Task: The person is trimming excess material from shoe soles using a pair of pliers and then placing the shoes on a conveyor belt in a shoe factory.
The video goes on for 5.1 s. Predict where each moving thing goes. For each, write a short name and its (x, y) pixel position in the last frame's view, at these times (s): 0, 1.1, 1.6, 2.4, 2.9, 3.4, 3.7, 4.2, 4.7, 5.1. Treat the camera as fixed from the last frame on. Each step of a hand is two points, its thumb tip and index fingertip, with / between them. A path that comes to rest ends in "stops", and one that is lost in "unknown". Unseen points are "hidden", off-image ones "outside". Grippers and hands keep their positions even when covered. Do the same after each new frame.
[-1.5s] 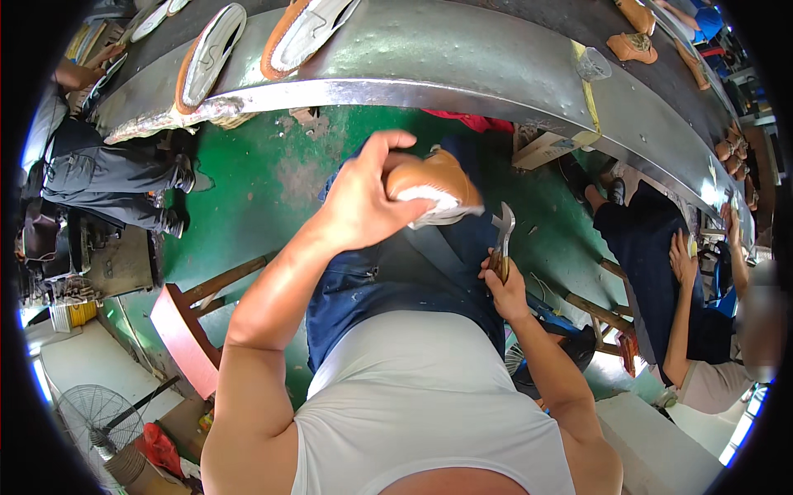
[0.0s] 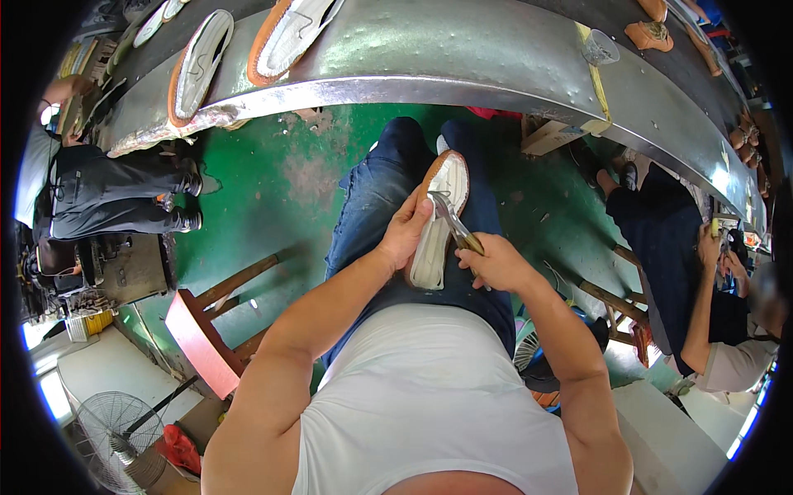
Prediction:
metal lasting pliers: (456, 225) (470, 189) (464, 265) (479, 263) (493, 253) (489, 243) (499, 239) (491, 239) (466, 237) (455, 222)
tan shoe with white insole: (437, 220) (439, 224) (436, 227) (444, 229) (430, 217) outside outside outside stops
tan shoe with white insole: (292, 37) (292, 37) (292, 37) (292, 37) (292, 37) (292, 37) (292, 37) (320, 63) (420, 224) (417, 226)
left hand: (429, 197)/(431, 182) (439, 216)/(432, 180) (444, 214)/(440, 202) (436, 252)/(419, 217) (402, 247)/(407, 197) outside outside outside (421, 192)/(421, 159) (408, 191)/(412, 160)
right hand: (460, 252)/(461, 252) (475, 200)/(485, 221) (482, 284)/(479, 265) (490, 290)/(497, 288) (497, 261)/(484, 271) (498, 248)/(480, 263) (508, 242)/(486, 259) (501, 244)/(482, 257) (466, 271)/(459, 260) (456, 250)/(453, 253)

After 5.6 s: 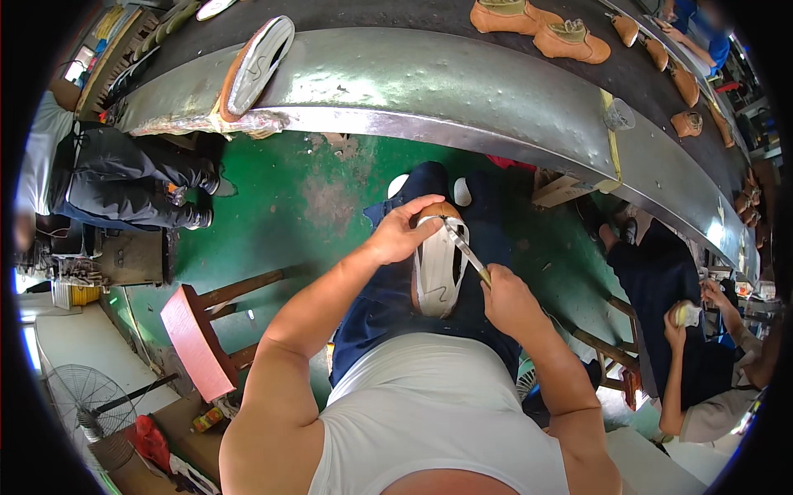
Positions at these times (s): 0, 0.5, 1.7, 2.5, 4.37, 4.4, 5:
metal lasting pliers: (472, 257) (475, 249) (479, 283) (482, 255) (494, 279) (493, 279) (479, 278)
tan shoe with white insole: (437, 260) (437, 262) (464, 259) (464, 253) (455, 266) stops
left hand: (441, 229)/(449, 202) (430, 235)/(436, 198) (446, 274)/(452, 247) (451, 251)/(450, 224) (449, 223)/(461, 239) (448, 226)/(460, 240) (466, 238)/(463, 230)
right hand: (484, 283)/(487, 276) (473, 268)/(480, 271) (499, 302)/(502, 282) (492, 279)/(495, 262) (501, 304)/(501, 282) (499, 302)/(501, 280) (474, 296)/(471, 301)

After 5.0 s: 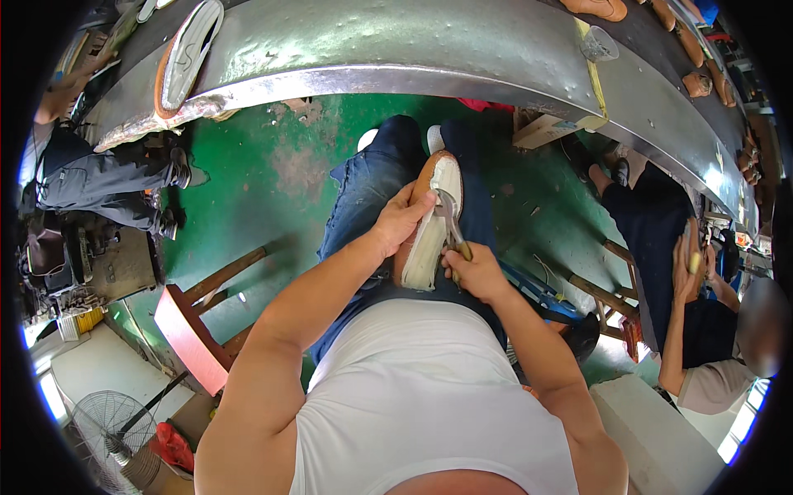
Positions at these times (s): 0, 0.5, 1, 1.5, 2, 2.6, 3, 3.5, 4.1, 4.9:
metal lasting pliers: (455, 233) (467, 184) (466, 254) (462, 253) (460, 258) (466, 286) (477, 240) (478, 241) (487, 229) (481, 225)
tan shoe with white insole: (429, 222) (433, 225) (431, 222) (433, 223) (431, 225) (441, 224) (440, 217) (400, 34) outside outside
tan shoe with white insole: (188, 57) (188, 57) (188, 57) (188, 57) (188, 57) (188, 57) (188, 57) (188, 57) (188, 57) (325, 138)
left hand: (433, 191)/(432, 182) (451, 199)/(440, 189) (450, 202)/(441, 191) (451, 204)/(441, 192) (446, 211)/(437, 192) (433, 250)/(411, 201) (432, 261)/(405, 205) (379, 46)/(381, 12) outside (318, 104)/(298, 50)
right hand: (450, 254)/(449, 259) (480, 205)/(486, 214) (487, 277)/(482, 256) (484, 270)/(479, 242) (470, 272)/(472, 262) (477, 301)/(483, 308) (472, 263)/(477, 273) (485, 249)/(473, 263) (497, 231)/(478, 249) (479, 244)/(473, 245)

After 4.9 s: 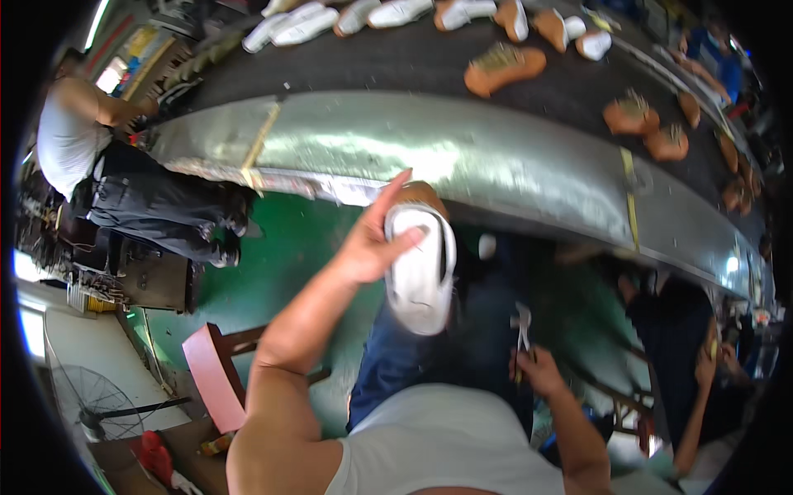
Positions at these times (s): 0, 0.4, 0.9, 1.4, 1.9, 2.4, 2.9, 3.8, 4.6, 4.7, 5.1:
metal lasting pliers: (522, 338) (501, 343) (487, 315) (537, 332) (512, 319) (524, 305) (523, 324) (482, 354) (490, 351) stops
tan shoe with white insole: (419, 257) (465, 331) (458, 327) (472, 320) (478, 359) (484, 318) (476, 331) stops
left hand: (420, 229)/(405, 172) (469, 304)/(470, 271) (459, 293)/(460, 268) (470, 324)/(473, 275) (475, 388)/(465, 344) (479, 322)/(475, 288) (461, 335)/(475, 324) (473, 359)/(469, 317) (475, 357)/(464, 318) (477, 358)/(465, 316) (459, 321)/(482, 315)
right hand: (519, 354)/(513, 354) (499, 372)/(495, 361) (489, 335)/(492, 326) (520, 358)/(521, 339) (494, 337)/(493, 322) (497, 321)/(508, 314) (508, 345)/(512, 335) (496, 372)/(501, 367) (509, 364)/(509, 356) (513, 364)/(514, 353) (505, 368)/(510, 360)

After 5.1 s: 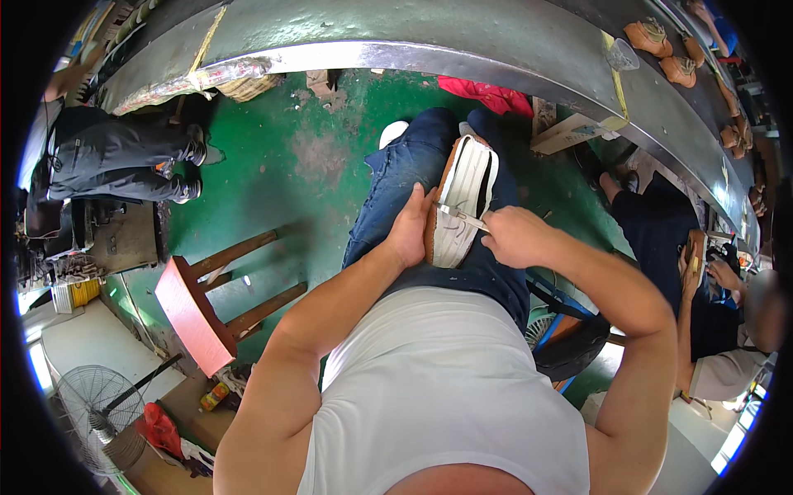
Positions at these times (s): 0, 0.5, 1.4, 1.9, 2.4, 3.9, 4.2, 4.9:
metal lasting pliers: (471, 222) (485, 196) (491, 182) (477, 221) (518, 231) (489, 207) (479, 213) (496, 179)
tan shoe with white insole: (460, 202) (470, 191) (469, 193) (463, 199) (471, 173) (462, 210) (457, 208) (464, 210)
left hand: (434, 192)/(460, 187) (440, 183)/(441, 180) (459, 217)/(460, 183) (448, 227)/(433, 192) (441, 208)/(433, 157) (446, 181)/(456, 179) (452, 181)/(455, 177) (482, 186)/(470, 181)
right hand: (493, 244)/(497, 235) (497, 219)/(505, 208) (493, 193)/(502, 199) (475, 234)/(486, 236) (505, 248)/(503, 240) (504, 232)/(510, 227) (478, 238)/(488, 240) (507, 189)/(511, 204)

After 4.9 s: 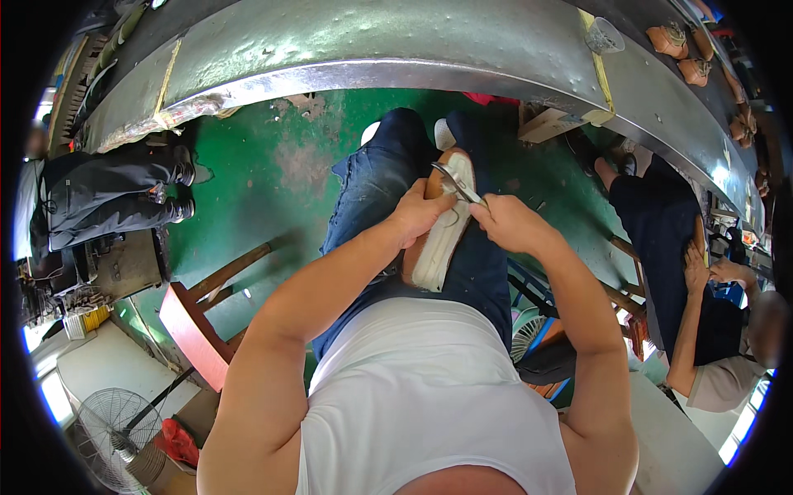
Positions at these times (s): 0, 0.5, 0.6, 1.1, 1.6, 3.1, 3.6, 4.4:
metal lasting pliers: (466, 191) (459, 253) (458, 248) (459, 282) (487, 256) (470, 276) stops
tan shoe with white insole: (439, 220) (435, 221) (435, 219) (441, 221) (448, 218) (427, 124) (433, 126) outside
left hand: (455, 196)/(445, 188) (453, 199)/(444, 189) (451, 198)/(443, 188) (445, 228)/(426, 189) (444, 252)/(414, 206) (386, 109)/(444, 103) (387, 100)/(455, 91) (446, 102)/(455, 89)
right hand: (479, 199)/(487, 213) (475, 273)/(479, 255) (475, 272)/(480, 255) (482, 296)/(486, 287) (494, 286)/(499, 292) (454, 218)/(469, 171) (475, 184)/(481, 149) outside

